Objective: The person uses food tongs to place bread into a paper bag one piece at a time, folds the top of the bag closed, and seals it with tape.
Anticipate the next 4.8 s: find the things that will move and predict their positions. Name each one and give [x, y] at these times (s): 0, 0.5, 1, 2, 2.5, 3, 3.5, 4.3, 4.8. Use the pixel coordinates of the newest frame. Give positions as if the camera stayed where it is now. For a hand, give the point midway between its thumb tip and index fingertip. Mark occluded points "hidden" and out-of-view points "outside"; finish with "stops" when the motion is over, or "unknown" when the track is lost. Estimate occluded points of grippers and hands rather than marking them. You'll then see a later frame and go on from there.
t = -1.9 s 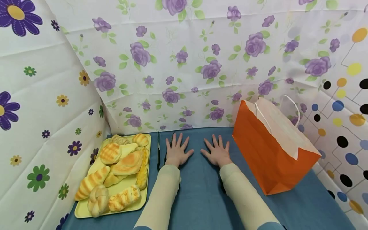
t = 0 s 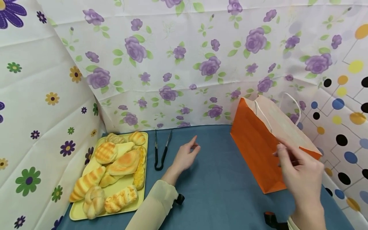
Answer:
orange paper bag: [269, 146] [269, 146] [270, 146] [269, 145] [270, 145] [270, 145] [270, 145] [260, 144] [246, 145]
left hand: [196, 139] [199, 139] [200, 140] [197, 141] [199, 141] [199, 139] [198, 138] [197, 134] [194, 128]
right hand: [273, 140] [297, 145] [300, 143] [294, 153] [295, 153] [297, 154] [296, 152] [295, 151] [284, 147]

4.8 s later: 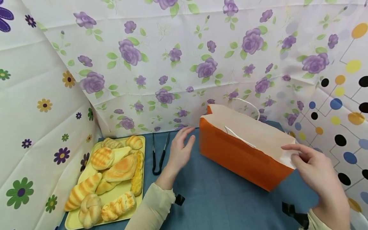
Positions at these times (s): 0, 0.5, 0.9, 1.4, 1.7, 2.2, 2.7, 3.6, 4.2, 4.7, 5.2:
orange paper bag: [245, 147] [230, 151] [226, 153] [223, 160] [223, 161] [220, 160] [221, 155] [220, 147] stops
left hand: [192, 131] [188, 124] [190, 135] [183, 140] [182, 145] [180, 152] [176, 146] [180, 144] [182, 138] [182, 140] [181, 144]
right hand: [284, 148] [269, 143] [263, 142] [260, 143] [258, 141] [255, 140] [256, 140] [252, 138] [250, 135] [254, 134] [256, 136]

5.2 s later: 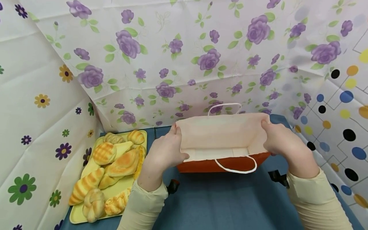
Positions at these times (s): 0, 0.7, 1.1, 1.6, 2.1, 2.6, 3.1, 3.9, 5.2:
metal tongs with black handle: [155, 133] [155, 133] [155, 133] [155, 133] [155, 133] [164, 144] [163, 142] [163, 140] [159, 136]
left hand: [183, 140] [185, 129] [171, 121] [155, 136] [158, 137] [160, 140] [159, 139] stops

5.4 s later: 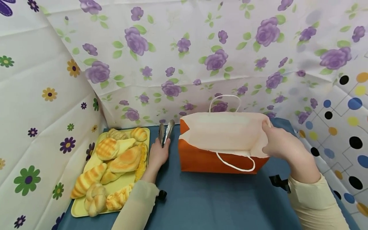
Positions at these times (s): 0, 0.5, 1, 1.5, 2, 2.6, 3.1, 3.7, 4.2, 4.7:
metal tongs with black handle: [164, 136] [162, 140] [149, 153] [125, 154] [104, 155] [99, 156] stops
left hand: [163, 138] [163, 144] [152, 158] [125, 157] [102, 159] [94, 159] [94, 159] [92, 158] [95, 161] [93, 157]

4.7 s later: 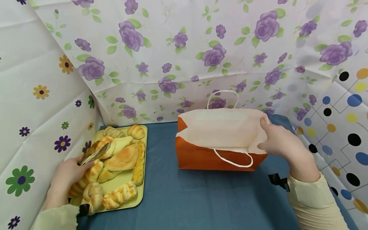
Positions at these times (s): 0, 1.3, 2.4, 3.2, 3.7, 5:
metal tongs with black handle: [93, 155] [91, 152] [107, 138] [131, 118] [142, 115] [219, 126]
round crosshatched bun: [105, 146] [102, 143] [121, 126] [150, 104] [163, 103] [237, 127]
left hand: [89, 155] [85, 154] [102, 141] [125, 122] [137, 119] [209, 129]

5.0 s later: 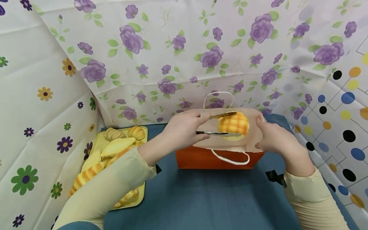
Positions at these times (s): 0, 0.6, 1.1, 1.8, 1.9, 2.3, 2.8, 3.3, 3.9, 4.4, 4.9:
metal tongs with black handle: [217, 125] [232, 132] [232, 141] [232, 143] [233, 143] [233, 145] [233, 144] [234, 141] [237, 137] [226, 123] [163, 119]
round crosshatched bun: [234, 125] [237, 134] [236, 143] [237, 145] [237, 146] [238, 147] [237, 147] [233, 149] stops
left hand: [208, 128] [220, 133] [218, 142] [221, 143] [221, 144] [222, 141] [222, 143] [223, 142] [227, 135] [215, 123] [159, 123]

